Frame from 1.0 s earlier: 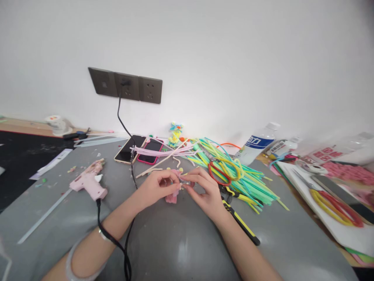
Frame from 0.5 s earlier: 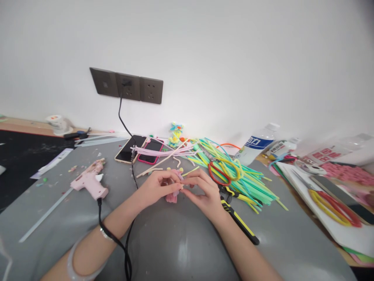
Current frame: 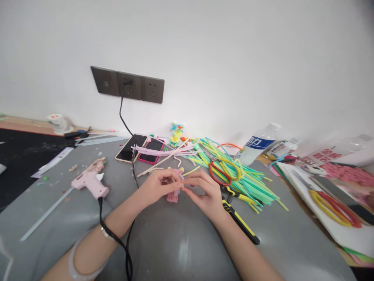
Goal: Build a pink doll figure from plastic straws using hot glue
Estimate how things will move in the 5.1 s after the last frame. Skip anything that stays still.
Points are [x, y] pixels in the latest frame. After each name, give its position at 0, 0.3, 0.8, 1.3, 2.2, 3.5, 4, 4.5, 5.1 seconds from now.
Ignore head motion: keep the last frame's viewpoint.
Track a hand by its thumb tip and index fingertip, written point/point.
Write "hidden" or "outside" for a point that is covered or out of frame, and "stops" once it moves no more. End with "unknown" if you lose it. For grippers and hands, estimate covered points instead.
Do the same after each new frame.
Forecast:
pink doll figure: [172, 190] [173, 190] [174, 189] [174, 188] [174, 189] [174, 187] [174, 185] [176, 184] [179, 175]
left hand: [184, 183]/[178, 189] [184, 183]/[179, 189] [182, 178]/[179, 182] [182, 181]/[182, 185] [183, 180]/[179, 185] [176, 175]/[177, 178] [173, 175]/[164, 182] [177, 186]/[173, 181] [178, 181]/[175, 171]
right hand: [184, 186]/[181, 185] [184, 185]/[182, 187] [188, 181]/[187, 184] [185, 183]/[183, 183] [188, 179]/[186, 179] [185, 180]/[184, 183] [182, 181]/[184, 181] [183, 179]/[186, 180] [186, 176]/[188, 177]

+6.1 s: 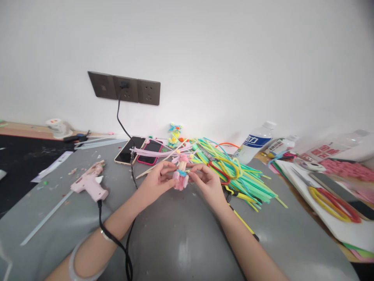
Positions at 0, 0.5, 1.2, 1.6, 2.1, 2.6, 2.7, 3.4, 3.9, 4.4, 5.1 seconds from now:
pink doll figure: [181, 173] [180, 174] [171, 171] [170, 170] [172, 169] [165, 162] [162, 162] [163, 165] [163, 168] [160, 161] [156, 156]
pink hot glue gun: [90, 182] [90, 182] [90, 182] [90, 182] [90, 182] [90, 182] [90, 182] [90, 182] [85, 178] [185, 142] [205, 174]
left hand: [181, 180]/[175, 170] [183, 181]/[183, 171] [176, 173]/[175, 171] [175, 171]/[177, 167] [174, 170]/[178, 163] [169, 163]/[172, 156] [165, 161]/[170, 161] unknown
right hand: [189, 173]/[191, 174] [190, 175]/[191, 176] [188, 179]/[189, 180] [184, 184]/[184, 185] [183, 185]/[183, 187] [181, 184]/[181, 186] [179, 186]/[178, 188] [112, 196]/[112, 193] [91, 195]/[99, 174] [182, 163]/[182, 171] [206, 184]/[194, 187]

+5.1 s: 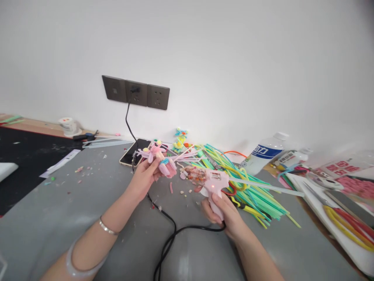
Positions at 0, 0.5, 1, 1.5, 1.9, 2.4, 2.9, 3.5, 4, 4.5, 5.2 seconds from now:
pink doll figure: [162, 160] [163, 162] [163, 163] [163, 163] [163, 162] [163, 161] [163, 161] [162, 161] [160, 161] [164, 164] [170, 169]
pink hot glue gun: [212, 183] [210, 187] [210, 187] [209, 187] [211, 185] [210, 188] [209, 189] [208, 190] [233, 176] [97, 150] [85, 187]
right hand: [212, 193]/[199, 195] [211, 199]/[196, 200] [208, 199]/[197, 202] [207, 198]/[197, 201] [208, 196]/[197, 198] [207, 200]/[195, 200] [206, 200]/[195, 203] [202, 201]/[194, 202] [237, 183]/[218, 193] [87, 173]/[114, 143] [75, 240]/[100, 220]

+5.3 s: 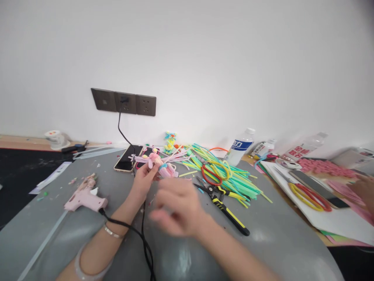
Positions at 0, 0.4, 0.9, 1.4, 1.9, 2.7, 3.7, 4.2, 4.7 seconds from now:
right hand: [148, 206]/[153, 211] [176, 188]/[178, 189] [177, 186]/[177, 190] [177, 187]/[177, 189] [176, 186]/[177, 188] [182, 173]/[181, 177] [177, 178]/[175, 181] stops

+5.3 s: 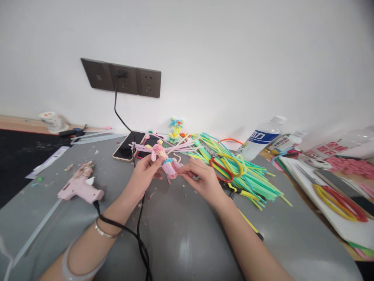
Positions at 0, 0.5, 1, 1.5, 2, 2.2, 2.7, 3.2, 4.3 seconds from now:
left hand: [167, 157]/[166, 160] [163, 153]/[161, 155] [164, 154]/[162, 156] [165, 155]/[163, 158] [167, 157]/[166, 159] [168, 157]/[167, 161] [168, 158]/[168, 161] [163, 154]/[164, 151] [165, 156]/[166, 153]
right hand: [181, 172]/[177, 175] [189, 172]/[188, 175] [190, 179]/[189, 183] [190, 170]/[188, 172] [184, 172]/[185, 174] [180, 177]/[178, 179] [181, 176]/[178, 179] [185, 166]/[187, 168] [179, 172]/[185, 171]

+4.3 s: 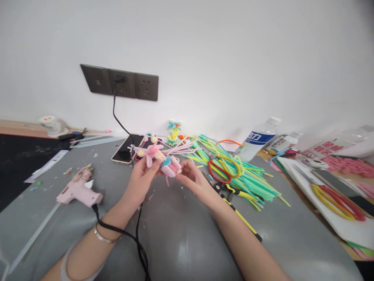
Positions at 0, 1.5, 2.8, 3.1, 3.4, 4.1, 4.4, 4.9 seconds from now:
right hand: [177, 174]/[183, 172] [176, 176]/[173, 173] [175, 177]/[175, 175] [179, 172]/[178, 169] [177, 172]/[178, 172] stops

